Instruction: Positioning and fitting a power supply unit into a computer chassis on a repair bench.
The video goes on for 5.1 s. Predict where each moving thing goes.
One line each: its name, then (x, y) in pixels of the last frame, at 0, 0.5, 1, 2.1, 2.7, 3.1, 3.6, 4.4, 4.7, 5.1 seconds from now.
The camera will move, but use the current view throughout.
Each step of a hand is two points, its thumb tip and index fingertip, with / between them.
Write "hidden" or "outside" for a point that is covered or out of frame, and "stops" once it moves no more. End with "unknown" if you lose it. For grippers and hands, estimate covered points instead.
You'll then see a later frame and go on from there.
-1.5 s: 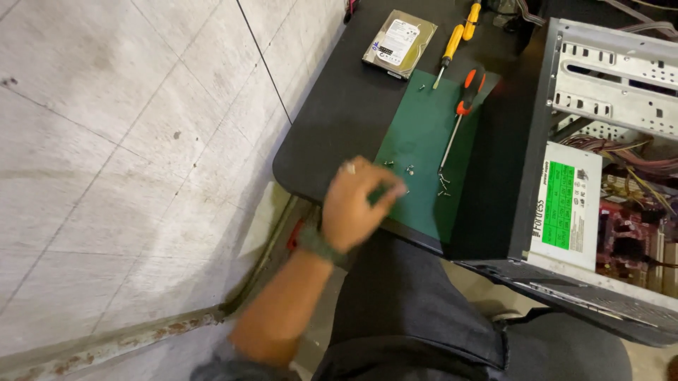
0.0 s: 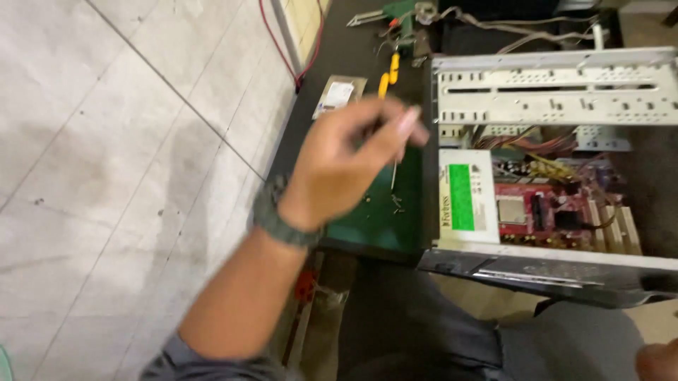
open computer chassis: (556, 169) (556, 169) (562, 196) (553, 206) stops
power supply unit with green label: (467, 197) (466, 202) (476, 214) (472, 214) (479, 214) (476, 215) (480, 220) (476, 214) stops
small metal screw: hidden hidden hidden (491, 302) (492, 300) (488, 300) (498, 304) (480, 285) (477, 288) hidden
left hand: (415, 129)/(423, 144) (476, 176)/(489, 153) (502, 209)/(502, 163) (520, 197)/(501, 171) (522, 179)/(516, 168) (511, 178)/(515, 163) (518, 174)/(507, 171) (511, 175)/(507, 167) stops

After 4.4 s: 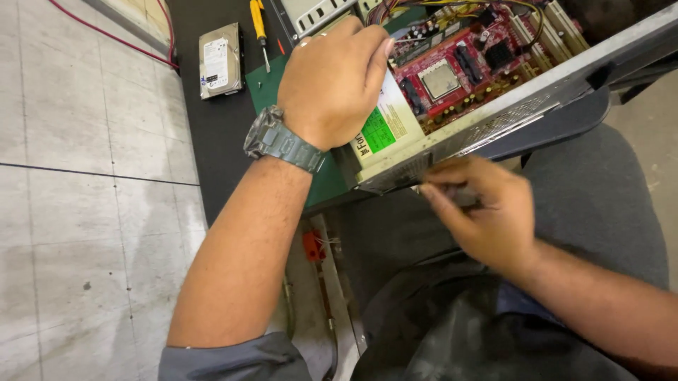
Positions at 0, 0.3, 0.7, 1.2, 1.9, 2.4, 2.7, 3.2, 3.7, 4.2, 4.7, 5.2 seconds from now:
small metal screw: (416, 188) (415, 192) hidden hidden hidden (419, 186) (425, 159) (424, 163) (429, 158) stops
left hand: (389, 53)/(388, 44) (388, 53)/(387, 46) (389, 48)/(386, 46) (390, 46)/(386, 47) (391, 38)/(379, 56) (389, 44)/(380, 55) (386, 46)/(380, 55) (388, 46)/(380, 55) (390, 45)/(381, 52) (389, 41)/(376, 57) (388, 40)/(379, 53) (390, 37)/(382, 56)
right hand: (421, 189)/(429, 183) (425, 195)/(427, 189) (415, 212)/(413, 216) (429, 200)/(425, 205) (435, 195)/(432, 205) (431, 193)/(432, 192) (424, 162)/(433, 165) (431, 157)/(438, 162) (434, 153)/(446, 158) (435, 156)/(436, 164) (442, 164)/(425, 165) (438, 160)/(424, 171)

